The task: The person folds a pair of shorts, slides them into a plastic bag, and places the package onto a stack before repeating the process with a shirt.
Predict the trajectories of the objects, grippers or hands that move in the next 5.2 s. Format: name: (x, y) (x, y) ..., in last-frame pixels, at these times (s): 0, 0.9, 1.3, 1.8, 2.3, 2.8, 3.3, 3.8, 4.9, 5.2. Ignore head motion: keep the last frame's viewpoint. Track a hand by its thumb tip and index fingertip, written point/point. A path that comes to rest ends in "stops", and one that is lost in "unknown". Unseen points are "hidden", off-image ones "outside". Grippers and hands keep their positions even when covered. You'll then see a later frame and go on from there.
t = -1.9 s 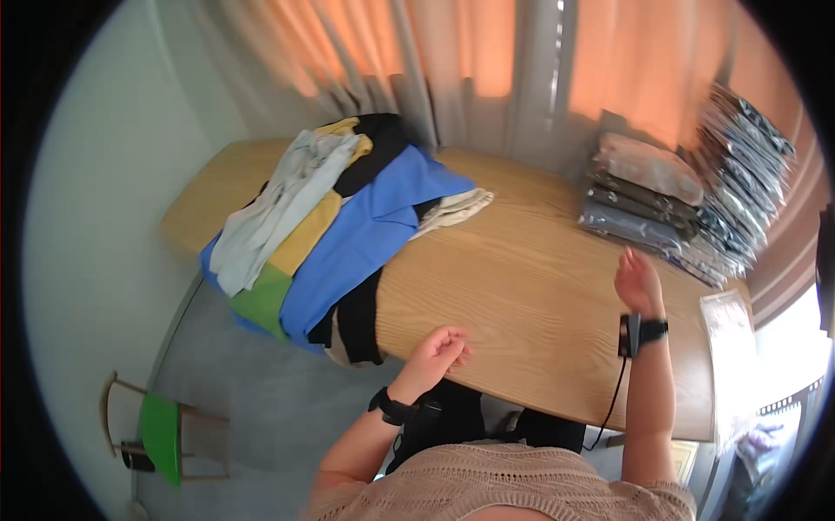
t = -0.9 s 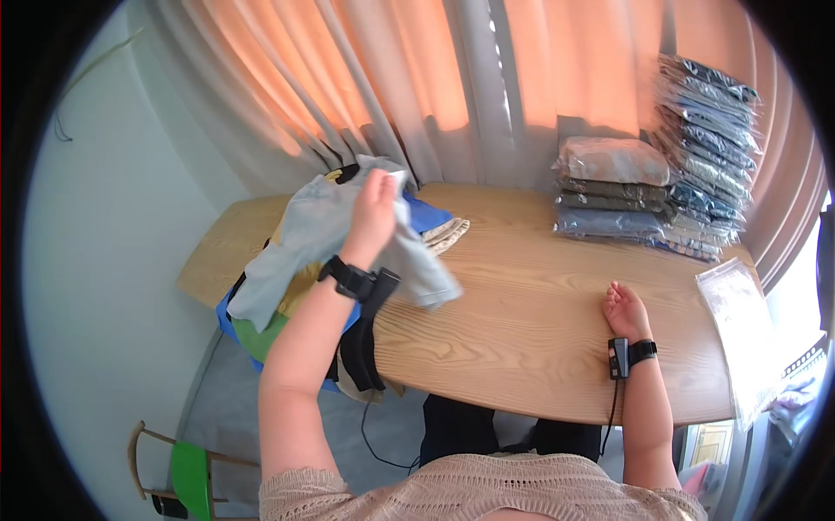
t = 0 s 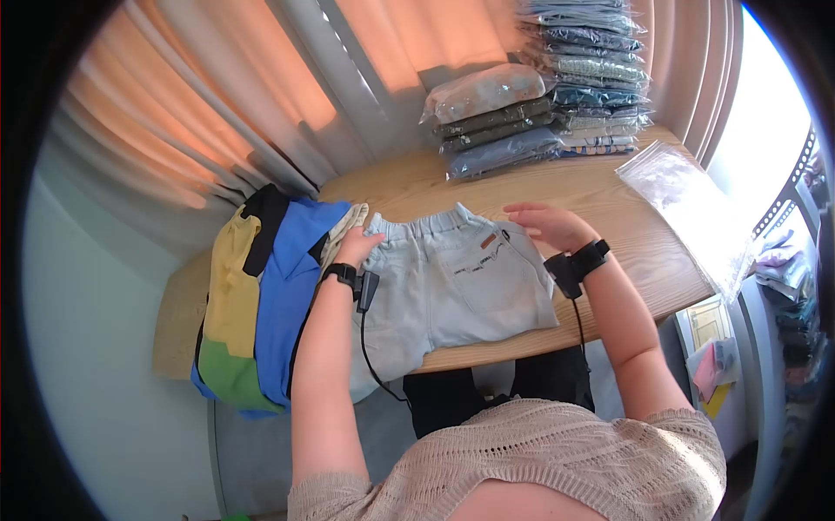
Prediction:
light blue denim shorts: (446, 284) (493, 305) (741, 345) (734, 391) (724, 419) (719, 352) (710, 346) (698, 372) (626, 317) (599, 319)
left hand: (385, 232)/(379, 225) (336, 231)/(348, 209) (815, 270)/(799, 234) (743, 326)/(743, 317) (705, 383)/(715, 359) (721, 309)/(713, 294) (697, 386)/(716, 341) (700, 359)/(728, 331) (665, 277)/(684, 246) (596, 266)/(602, 223)
right hand: (515, 216)/(504, 213) (710, 185)/(668, 159) unknown

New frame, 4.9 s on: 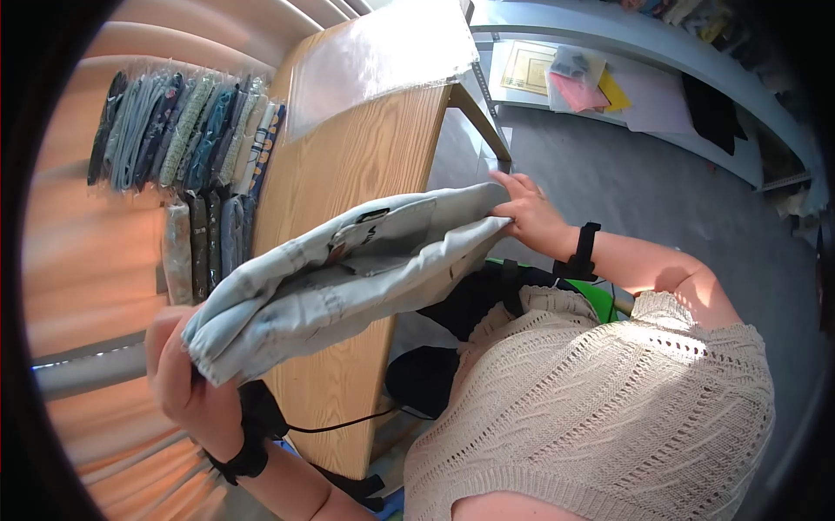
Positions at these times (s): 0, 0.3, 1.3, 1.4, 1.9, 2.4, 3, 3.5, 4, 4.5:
light blue denim shorts: (352, 276) (329, 323) (303, 347) (303, 346) (303, 338) (300, 336) (313, 338) (317, 336) (304, 367) (300, 380)
left hand: (228, 332)/(200, 303) (203, 418)/(178, 400) (320, 429)/(297, 416) (332, 408)/(307, 394) (348, 335)/(325, 334) (335, 365)/(309, 345) (384, 359)/(357, 333) unknown
right hand: (505, 226)/(495, 217) (500, 221)/(489, 214) (350, 303)/(323, 299) (363, 312)/(333, 310) (328, 227)/(314, 231) (366, 219)/(349, 222) (361, 248)/(364, 205) (354, 223)/(348, 219) (333, 363)/(304, 346) (355, 345)/(324, 347)

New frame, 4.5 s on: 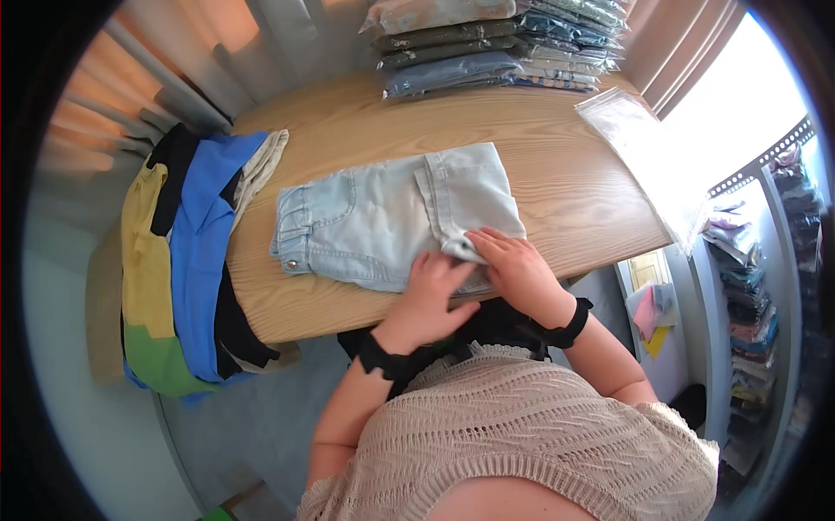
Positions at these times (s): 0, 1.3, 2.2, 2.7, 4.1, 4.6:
light blue denim shorts: (398, 219) (430, 221) (375, 208) (369, 225) (440, 226) (423, 225)
left hand: (474, 298)/(479, 268) (286, 244)/(287, 240) (290, 256)/(299, 259) (300, 260)/(297, 248) (302, 266)/(289, 249) (278, 270)/(272, 251)
right hand: (489, 273)/(470, 239) (572, 197)/(555, 179) (334, 276)/(318, 231) (398, 289)/(364, 253) (609, 251)/(603, 236) (520, 227)/(525, 209)

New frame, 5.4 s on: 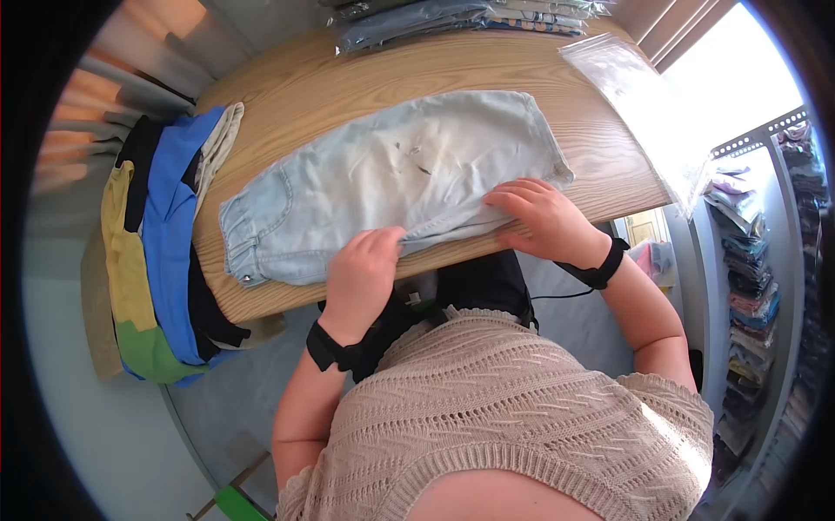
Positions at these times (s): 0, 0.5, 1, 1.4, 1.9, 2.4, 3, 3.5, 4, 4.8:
light blue denim shorts: (391, 182) (380, 181) (383, 178) (394, 176) (392, 179) (385, 182) (315, 183) (299, 188) (290, 210) (293, 212)
left hand: (401, 255)/(403, 233) (370, 259)/(368, 239) (355, 223)/(346, 231) (405, 248)/(411, 209) (407, 255)/(409, 210) (409, 258)/(407, 210) (428, 271)/(421, 227) (406, 283)/(402, 251) (404, 260)/(383, 218) (238, 277)/(249, 244)
right hand: (511, 235)/(489, 204) (549, 178)/(538, 165) (539, 153)/(552, 141) (543, 154)/(557, 140) (545, 144)/(542, 150) (540, 144)/(523, 136) (297, 180)/(290, 141) (256, 232)/(249, 209) (351, 208)/(322, 175) (399, 228)/(352, 207)

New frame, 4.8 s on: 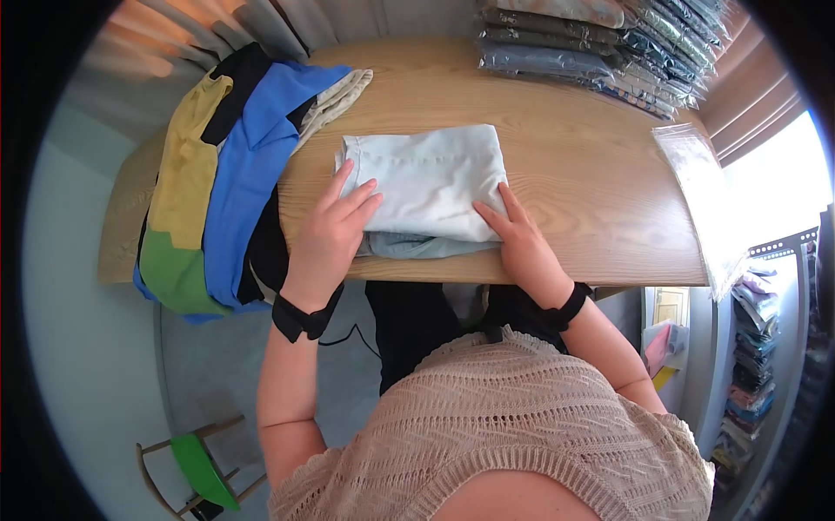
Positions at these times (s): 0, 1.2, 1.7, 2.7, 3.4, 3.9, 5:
light blue denim shorts: (424, 189) (475, 223) (545, 196) (597, 193) (597, 193) (597, 193) (602, 182)
clear plastic bag: (701, 202) (701, 202) (701, 202) (705, 196) (708, 175) (537, 149) (428, 180)
left hand: (348, 228)/(377, 200) (436, 238)/(442, 158) (505, 268)/(528, 223) (488, 275)/(491, 229) (482, 278)/(493, 231) (468, 236)/(462, 195) (363, 199)/(347, 172)
right hand: (509, 240)/(478, 206) (499, 256)/(490, 204) (586, 177)/(569, 181) (699, 240)/(700, 243) (699, 206)/(694, 209) (494, 266)/(481, 224) (646, 160)/(626, 156)

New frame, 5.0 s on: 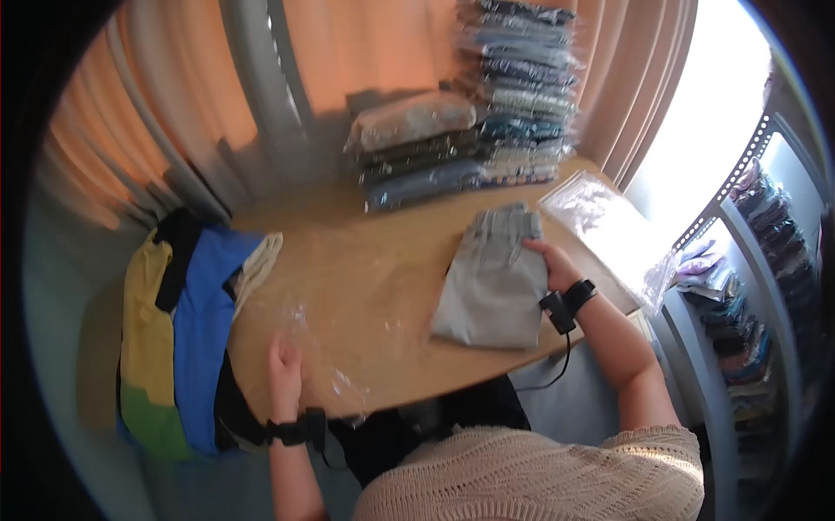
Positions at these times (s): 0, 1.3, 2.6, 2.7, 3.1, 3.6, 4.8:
light blue denim shorts: (493, 277) (525, 306) (429, 380) (427, 371) (414, 349) (388, 327) (374, 312)
clear plastic bag: (346, 326) (341, 329) (340, 311) (340, 307) (333, 318) (314, 304) (299, 330)
left hand: (296, 354)/(279, 333) (385, 402)/(385, 372) (350, 372)/(343, 327) (353, 370)/(347, 326) (353, 386)/(368, 348) (354, 391)/(375, 360) (357, 395)/(353, 404)
right hand: (525, 240)/(509, 244) (583, 282)/(556, 270) (442, 335)/(423, 348) (438, 334)/(419, 350) (425, 299)/(406, 315) (395, 278)/(380, 292) (397, 290)/(388, 287)

